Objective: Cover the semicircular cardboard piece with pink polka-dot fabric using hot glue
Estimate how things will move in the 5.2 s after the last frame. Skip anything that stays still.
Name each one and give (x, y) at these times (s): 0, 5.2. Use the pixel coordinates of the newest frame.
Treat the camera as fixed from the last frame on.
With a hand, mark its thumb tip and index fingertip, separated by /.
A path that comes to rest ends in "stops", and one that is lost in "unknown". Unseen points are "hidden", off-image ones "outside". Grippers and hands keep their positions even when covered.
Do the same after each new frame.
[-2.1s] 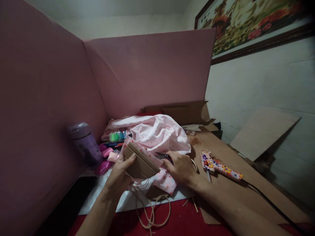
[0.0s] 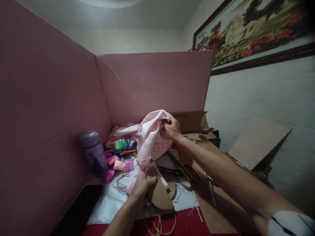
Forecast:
semicircular cardboard piece: (159, 193) (152, 192)
large pink polka-dot cloth: (150, 136) (122, 126)
left hand: (158, 177)/(156, 171) (144, 129)/(143, 129)

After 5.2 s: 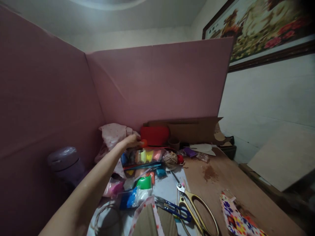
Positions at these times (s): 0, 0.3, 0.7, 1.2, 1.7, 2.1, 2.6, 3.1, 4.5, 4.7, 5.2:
semicircular cardboard piece: (146, 223) (146, 223) (146, 223) (146, 223) (146, 223) (146, 223) (151, 227) (158, 214) (158, 208) (160, 211) (160, 211)
semicircular pink polka-dot fabric cutout: (155, 210) (155, 210) (155, 210) (155, 210) (155, 210) (155, 210) (159, 208) (158, 185) (160, 186) (164, 190) (167, 191)
large pink polka-dot cloth: (115, 136) (120, 136) (120, 135) (121, 139) (116, 142) stops
small pale pink fabric scrap: (119, 169) (119, 169) (116, 159) hidden hidden hidden hidden hidden hidden hidden hidden
left hand: (142, 139)/(140, 138) (124, 140)/(123, 138) (124, 137)/(123, 136) (128, 139)/(127, 136) (132, 142)/(130, 138) (138, 196)/(133, 197) (143, 221)/(136, 218) outside (148, 231)/(154, 209) outside/(157, 206) outside/(161, 204)

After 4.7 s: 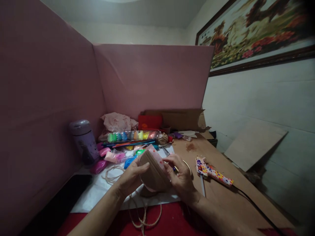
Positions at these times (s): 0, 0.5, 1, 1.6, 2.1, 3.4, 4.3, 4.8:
semicircular pink polka-dot fabric cutout: (157, 157) (159, 158) (158, 159) (148, 164) (147, 169) (157, 172) (153, 186) (160, 174)
pink polka-dot fabric cutout: hidden hidden hidden hidden hidden (164, 149) (157, 146) (157, 146)
left hand: (150, 165)/(153, 152) (153, 166)/(156, 152) (150, 159)/(156, 159) (153, 167)/(156, 164) (144, 154)/(145, 158) (153, 156)/(161, 156) (146, 154)/(158, 160) (147, 154)/(161, 152)
right hand: (166, 165)/(163, 162) (160, 171)/(162, 168) (161, 172)/(166, 174) (159, 174)/(164, 175) (165, 169)/(169, 169) (168, 170)/(163, 174) (165, 163)/(164, 172) (167, 154)/(166, 158)

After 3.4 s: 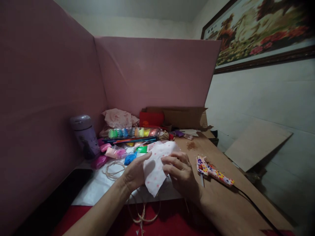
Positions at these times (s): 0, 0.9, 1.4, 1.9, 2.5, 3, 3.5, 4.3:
semicircular pink polka-dot fabric cutout: (157, 169) (152, 181) (159, 170) (157, 167) (158, 161) (161, 165) (151, 142) (154, 171)
left hand: (153, 153)/(161, 154) (146, 151)/(158, 158) (148, 151)/(161, 150) (150, 153)/(157, 151) (148, 156)/(147, 146) (160, 169)/(170, 157) (151, 155)/(152, 144) (150, 155)/(156, 149)
right hand: (168, 168)/(163, 172) (165, 161)/(164, 170) (168, 152)/(166, 155) unknown

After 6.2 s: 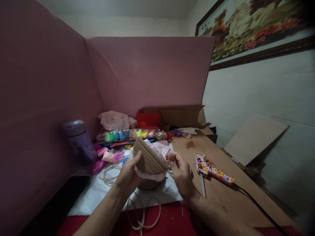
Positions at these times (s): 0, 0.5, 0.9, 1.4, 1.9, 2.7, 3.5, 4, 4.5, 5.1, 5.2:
semicircular cardboard piece: (149, 158) (146, 156) (146, 156) (146, 160) (146, 161) (146, 160) (151, 166) (159, 175) (161, 177) stops
semicircular pink polka-dot fabric cutout: (149, 176) (146, 171) (147, 172) (146, 176) (145, 178) (145, 178) (147, 184) (151, 192) (153, 194) stops
left hand: (143, 153)/(146, 148) (139, 151)/(142, 145) (141, 151)/(144, 145) (134, 149)/(139, 139) (141, 152)/(146, 143) (142, 154)/(149, 145) (149, 161)/(149, 145) (156, 170)/(159, 158) (158, 172)/(161, 160) (158, 172)/(158, 153) (159, 172)/(158, 153)
right hand: (168, 156)/(165, 160) (165, 157)/(164, 162) (164, 158)/(162, 161) (160, 166)/(163, 169) (159, 166)/(164, 170) (162, 165)/(159, 166) (163, 164)/(163, 160) (165, 165)/(161, 163) (165, 162)/(165, 160) (165, 164)/(165, 167) (166, 166)/(164, 167)

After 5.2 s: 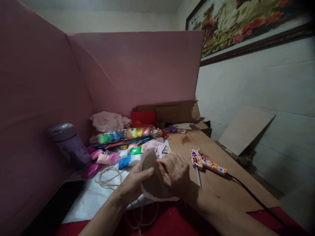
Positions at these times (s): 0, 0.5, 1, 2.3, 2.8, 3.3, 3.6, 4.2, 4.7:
semicircular cardboard piece: (157, 176) (153, 172) (148, 170) (138, 158) (141, 156) (135, 153) (136, 153) (139, 153) (144, 158)
semicircular pink polka-dot fabric cutout: (150, 195) (149, 192) (145, 189) (137, 175) (138, 172) (134, 170) (135, 169) (138, 170) (143, 176)
floral hot glue gun: (206, 163) (206, 163) (206, 163) (206, 163) (206, 163) (206, 163) (206, 163) (209, 155) (200, 149)
left hand: (153, 170)/(153, 151) (149, 164)/(149, 148) (147, 162)/(145, 146) (134, 152)/(135, 140) (141, 158)/(142, 145) (134, 152)/(134, 141) (136, 152)/(135, 141) (140, 154)/(138, 142) (143, 157)/(143, 145)
right hand: (160, 163)/(159, 165) (162, 155)/(158, 157) (157, 169)/(150, 159) (152, 163)/(157, 164) (155, 161)/(159, 163) (172, 142)/(166, 148) (195, 139)/(191, 139) (209, 159)/(204, 156) (200, 161)/(198, 159)

